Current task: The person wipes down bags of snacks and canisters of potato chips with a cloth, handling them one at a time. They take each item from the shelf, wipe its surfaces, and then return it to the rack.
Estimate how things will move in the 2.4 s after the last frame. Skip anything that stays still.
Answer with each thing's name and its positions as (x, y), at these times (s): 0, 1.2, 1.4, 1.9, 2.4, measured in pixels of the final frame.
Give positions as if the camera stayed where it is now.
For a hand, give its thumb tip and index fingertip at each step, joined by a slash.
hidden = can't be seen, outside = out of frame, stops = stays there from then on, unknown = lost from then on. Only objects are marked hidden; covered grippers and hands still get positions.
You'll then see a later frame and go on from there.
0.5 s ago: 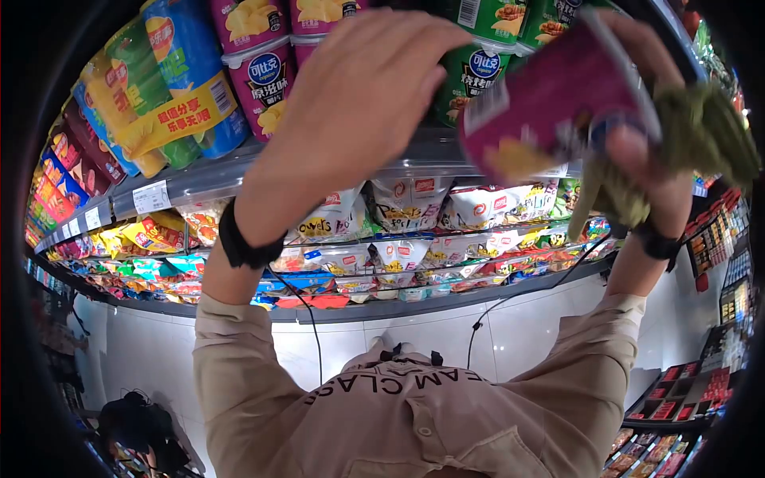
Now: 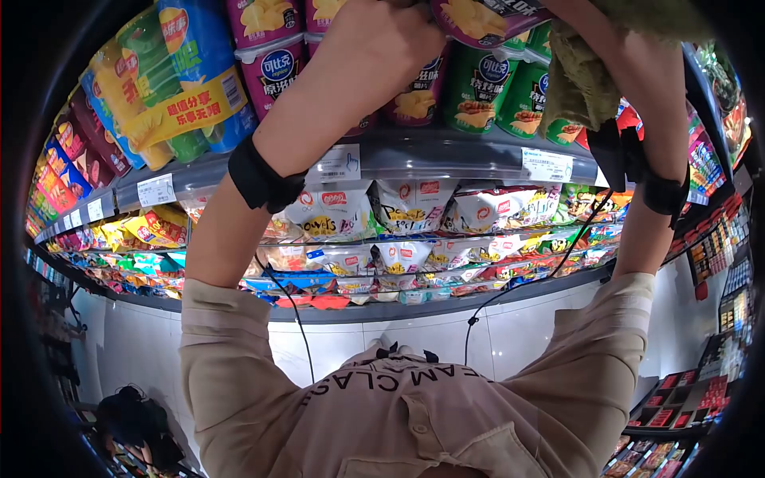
magenta potato chip canister: (488, 17) (438, 1) (435, 3) stops
green cleaning cloth: (592, 60) (577, 43) (568, 27) (521, 38) (507, 45)
left hand: (426, 43)/(421, 38) (433, 84)/(444, 43) (431, 86)/(440, 48) (398, 27)/outside (426, 74)/(431, 36)

